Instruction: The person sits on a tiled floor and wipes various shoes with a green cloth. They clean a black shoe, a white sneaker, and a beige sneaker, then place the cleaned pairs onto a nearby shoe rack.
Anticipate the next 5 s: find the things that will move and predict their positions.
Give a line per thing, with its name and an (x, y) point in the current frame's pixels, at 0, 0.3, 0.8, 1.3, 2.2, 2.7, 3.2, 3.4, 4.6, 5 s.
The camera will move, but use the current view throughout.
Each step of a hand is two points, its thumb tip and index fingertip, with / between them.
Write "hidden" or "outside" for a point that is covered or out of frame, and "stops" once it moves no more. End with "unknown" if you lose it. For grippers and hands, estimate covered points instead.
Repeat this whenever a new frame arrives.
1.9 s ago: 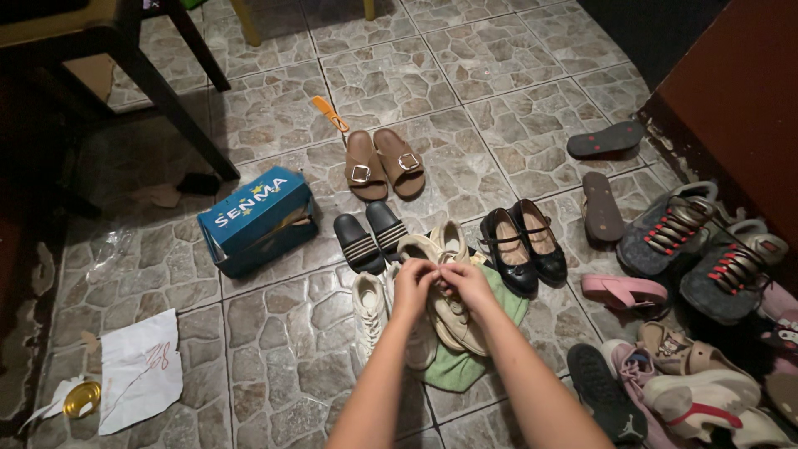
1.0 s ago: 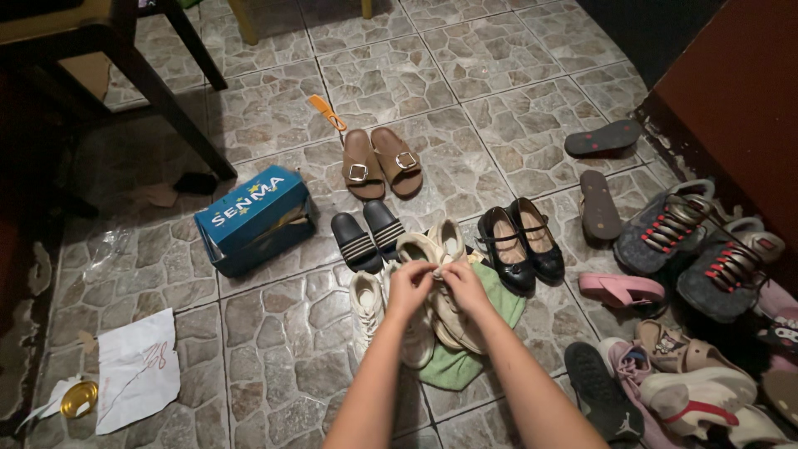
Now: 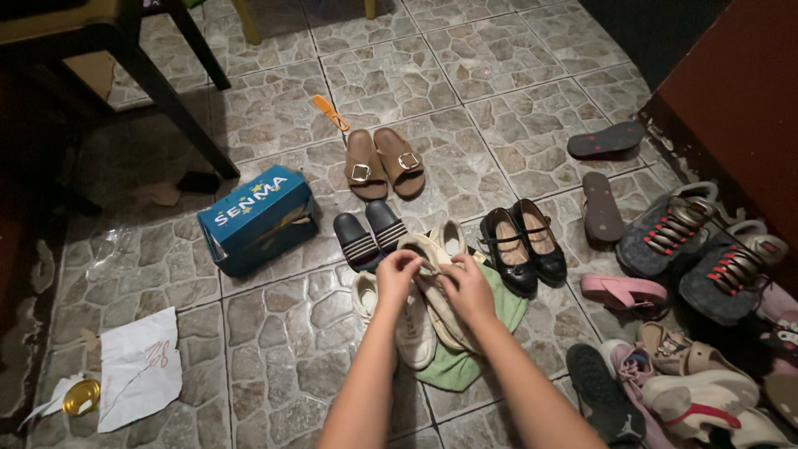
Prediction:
beige lace-up sneaker: (443, 299) (442, 301) (446, 298) (452, 292) (517, 291) (506, 288) (486, 249) (483, 256) (499, 295) (501, 247)
beige lace-up sneaker: (451, 241) (451, 241) (451, 241) (451, 241) (455, 286) (466, 288) (452, 244) (454, 251) (487, 254) (475, 261)
left hand: (419, 260)/(418, 258) (427, 262)/(424, 259) (416, 268)/(411, 271) (432, 284)/(414, 265) (443, 306)/(423, 286) (452, 296)/(444, 285) (460, 271)/(443, 257) (451, 266)/(438, 247) (435, 264)/(461, 226) (466, 254)/(460, 232)
right hand: (440, 279)/(442, 266) (435, 275)/(436, 265) (460, 280)/(464, 266) (469, 285)/(466, 279) (539, 295)/(532, 288) (527, 292)/(527, 283) (479, 272)/(503, 250) (472, 277)/(496, 255) (531, 254)/(495, 239) (509, 270)/(511, 245)

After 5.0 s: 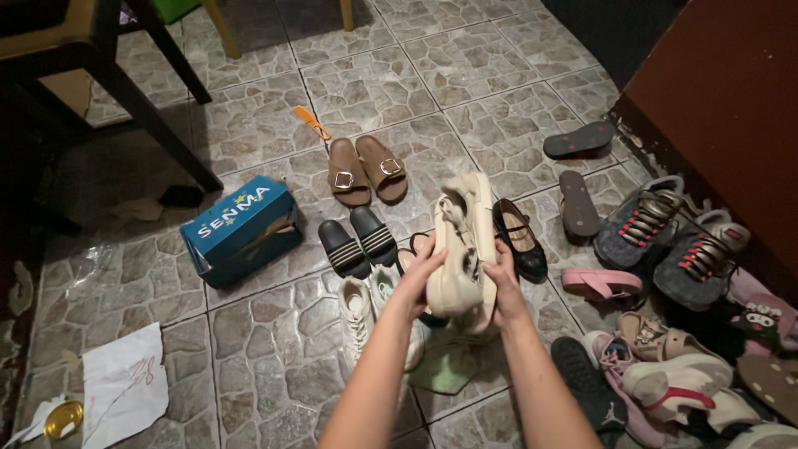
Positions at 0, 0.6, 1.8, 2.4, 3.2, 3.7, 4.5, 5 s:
beige lace-up sneaker: (480, 243) (476, 254) (471, 179) outside hidden hidden hidden hidden
beige lace-up sneaker: (453, 256) (445, 250) (436, 169) outside hidden hidden hidden hidden
left hand: (447, 252)/(441, 232) (451, 275)/(431, 232) (451, 184)/(444, 179) outside unknown
right hand: (488, 265)/(490, 241) (482, 264)/(489, 241) (471, 181)/(495, 147) outside unknown

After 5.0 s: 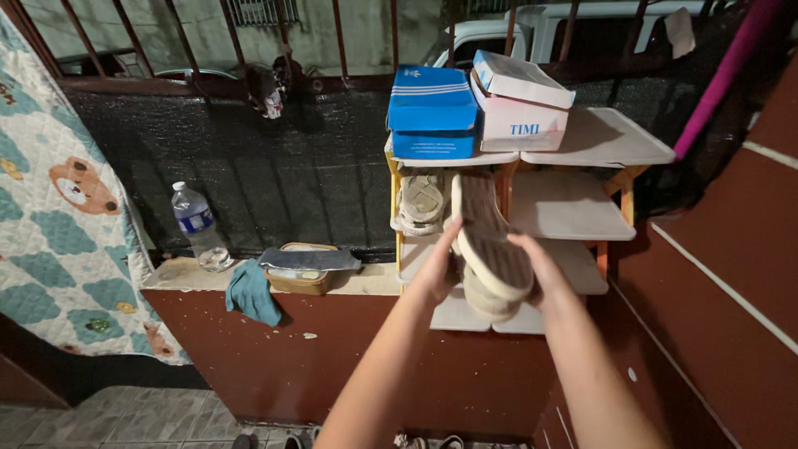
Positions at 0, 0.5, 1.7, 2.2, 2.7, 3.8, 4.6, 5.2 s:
beige lace-up sneaker: (489, 244) (494, 215) (480, 205) (472, 199) (471, 200) (469, 205) hidden hidden
beige lace-up sneaker: (484, 293) (491, 266) (473, 239) (471, 238) (472, 238) (468, 238) hidden hidden
left hand: (456, 221)/(475, 230) (495, 232)/(463, 197) (443, 243)/(426, 200) (445, 242)/(432, 200) (453, 244)/(438, 200) (444, 247)/(444, 207) outside outside
right hand: (513, 237)/(489, 246) (512, 215)/(508, 207) (472, 234)/(477, 194) (466, 230)/(474, 190) (469, 227)/(473, 190) (460, 249)/(461, 203) outside outside

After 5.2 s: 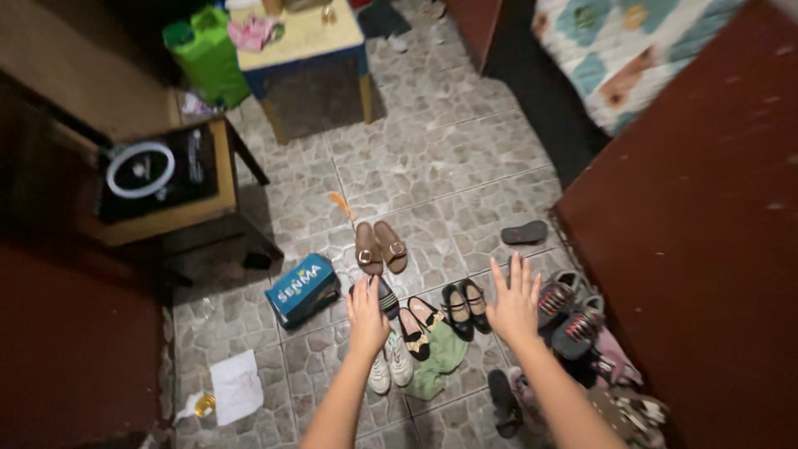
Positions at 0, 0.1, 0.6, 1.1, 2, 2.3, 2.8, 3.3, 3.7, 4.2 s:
white sneaker: (378, 372) (378, 372) (378, 372) (378, 372) (378, 372) (378, 372) (399, 345) (403, 343) (405, 339) (409, 331)
white sneaker: (398, 358) (398, 358) (398, 358) (398, 358) (408, 359) (408, 346) (423, 335) (425, 336) (428, 332) (434, 324)
black flat with cream bow: (426, 313) (426, 313) (426, 313) (431, 331) (438, 326) (438, 326) (438, 326) (438, 326) (438, 326) hidden
left hand: (378, 313)/(374, 276) (381, 318)/(374, 284) (382, 330)/(378, 307) (397, 345)/(398, 330) (391, 346)/(384, 333) (391, 338)/(385, 326) (386, 337)/(378, 325) (405, 355)/(399, 350) (406, 351)/(398, 342) (408, 346)/(402, 333)
right hand: (490, 306)/(494, 259) (475, 297)/(481, 259) (440, 316)/(441, 287) (432, 349)/(431, 323) (409, 350)/(417, 335) (409, 361)/(417, 336) (426, 350)/(434, 331) (426, 353)/(427, 342) (432, 349)/(431, 338) (437, 346)/(439, 327)

